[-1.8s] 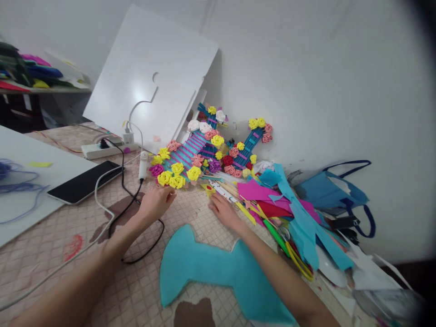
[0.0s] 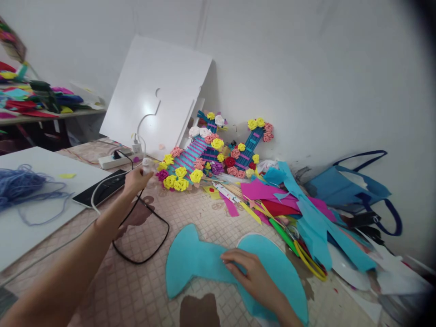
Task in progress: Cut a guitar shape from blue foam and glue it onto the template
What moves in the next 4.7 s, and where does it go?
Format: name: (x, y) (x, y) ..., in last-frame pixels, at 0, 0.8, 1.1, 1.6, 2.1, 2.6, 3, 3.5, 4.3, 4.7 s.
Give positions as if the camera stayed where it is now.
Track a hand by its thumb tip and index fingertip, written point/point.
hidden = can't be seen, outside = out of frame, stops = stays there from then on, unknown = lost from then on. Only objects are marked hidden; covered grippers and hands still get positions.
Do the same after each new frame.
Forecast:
white hot glue gun: (146, 166) (219, 259) (202, 286) (141, 229) (160, 227) (161, 229) stops
left hand: (153, 173)/(148, 179) (201, 272)/(206, 260) (180, 302)/(191, 275) (159, 239)/(157, 231) (169, 239)/(161, 234) (170, 241)/(161, 236) stops
right hand: (226, 265)/(219, 262) (205, 291)/(198, 258) unknown

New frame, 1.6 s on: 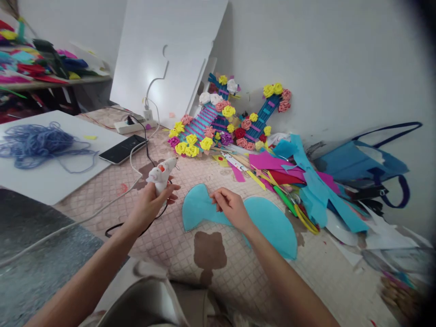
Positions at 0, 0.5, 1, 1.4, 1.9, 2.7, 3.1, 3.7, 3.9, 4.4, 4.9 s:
white hot glue gun: (161, 174) (176, 179) (177, 181) (178, 181) (179, 181) (179, 181) (179, 182) (185, 177) (197, 175) (216, 179) (219, 181)
blue foam guitar shape: (238, 215) (238, 215) (238, 215) (238, 215) (238, 215) (238, 215) (238, 215) (244, 218) (248, 218) stops
left hand: (176, 184)/(174, 181) (184, 191)/(176, 188) (184, 192)/(176, 189) (186, 192)/(177, 188) (186, 192)/(177, 189) (186, 193)/(179, 189) (186, 193)/(178, 190) (199, 188)/(198, 189) (210, 187)/(208, 185) (224, 194)/(227, 190) (227, 196)/(228, 189)
right hand: (216, 194)/(211, 200) (211, 198)/(207, 202) (243, 184)/(238, 187) (254, 218)/(252, 203) (251, 220)/(250, 203) (215, 199)/(213, 205) (215, 198)/(213, 204) (215, 200)/(216, 200) (218, 198)/(217, 190) (223, 196)/(222, 190) (225, 194)/(224, 188)

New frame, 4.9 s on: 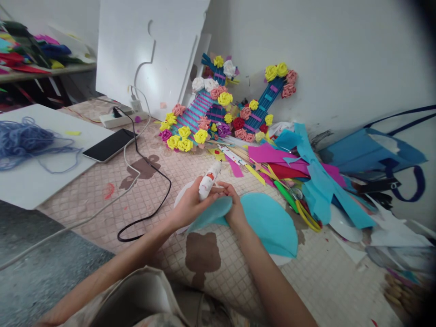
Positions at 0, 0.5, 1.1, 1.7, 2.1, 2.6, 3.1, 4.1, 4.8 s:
white hot glue gun: (209, 180) (180, 178) (174, 185) (200, 181) (176, 186) (194, 182) (208, 180) (162, 189) (179, 188)
left hand: (219, 196)/(221, 188) (193, 192)/(191, 187) (189, 197)/(183, 192) (213, 193)/(209, 188) (188, 201)/(180, 195) (200, 196)/(194, 187) (217, 195)/(214, 188) (169, 202)/(169, 197) (177, 199)/(171, 199)
right hand: (219, 192)/(219, 185) (221, 189)/(218, 187) (216, 193)/(216, 195) (227, 195)/(223, 198) (229, 189)/(222, 197) (217, 193)/(217, 201) (222, 193)/(220, 202) (222, 195)/(228, 203) (221, 195)/(227, 203)

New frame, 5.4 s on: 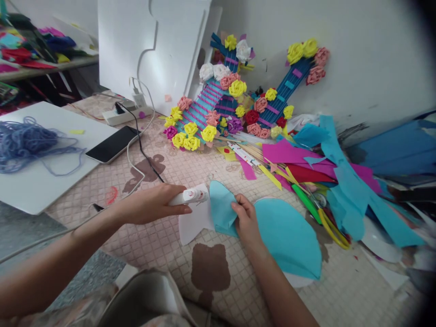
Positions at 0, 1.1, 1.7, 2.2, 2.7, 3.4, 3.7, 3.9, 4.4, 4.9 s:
white hot glue gun: (193, 195) (180, 182) (185, 188) (191, 194) (190, 184) (170, 192) (173, 190) (178, 192) (190, 186) (179, 190)
left hand: (191, 210)/(184, 205) (177, 197)/(174, 198) (186, 200)/(173, 204) (185, 206)/(174, 209) (187, 194)/(177, 197) (169, 206)/(155, 211) (174, 204)/(159, 208) (180, 204)/(165, 210) (189, 197)/(175, 200) (179, 202)/(162, 208)

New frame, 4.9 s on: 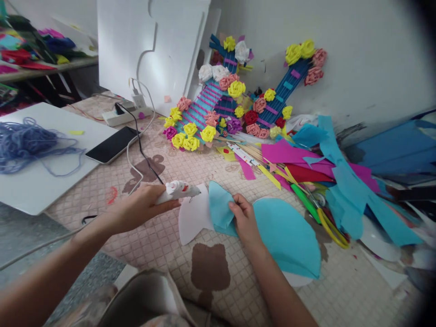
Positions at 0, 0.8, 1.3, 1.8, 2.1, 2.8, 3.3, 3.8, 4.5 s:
white hot glue gun: (178, 190) (191, 185) (166, 181) (173, 191) (176, 189) (183, 187) (164, 165) (183, 148) (196, 158)
blue foam guitar shape: (260, 225) (261, 225) (260, 226) (260, 226) (259, 226) (260, 226) (256, 228) (240, 222) (240, 222)
left hand: (178, 202)/(161, 209) (180, 197)/(177, 183) (167, 193)/(168, 190) (175, 202)/(159, 212) (177, 200)/(161, 210) (184, 197)/(171, 203) (171, 178)/(163, 190) (190, 158)/(191, 166) (200, 166)/(199, 170)
right hand: (229, 202)/(235, 211) (229, 202)/(236, 212) (229, 203)/(235, 211) (229, 202)/(235, 212) (228, 202)/(235, 211) (228, 203)/(235, 212) (218, 209)/(209, 206) (237, 181)/(231, 178) (245, 136)/(246, 131)

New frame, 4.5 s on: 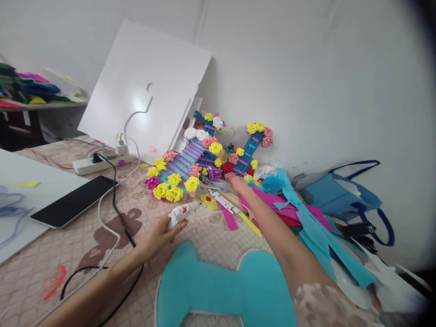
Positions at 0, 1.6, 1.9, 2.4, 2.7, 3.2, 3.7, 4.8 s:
white hot glue gun: (182, 213) (177, 208) (176, 208) (179, 209) (178, 210) (178, 209) (177, 212) (156, 194)
translucent glue stick: hidden hidden (238, 171) (339, 193) (338, 193) (240, 178) (190, 174) (203, 194)
left hand: (187, 223)/(184, 226) (183, 218)/(184, 222) (182, 219)/(183, 222) (186, 222)/(174, 239) (187, 222)/(176, 237) (184, 221)/(183, 223) (185, 223)/(177, 228) (165, 202)/(169, 208)

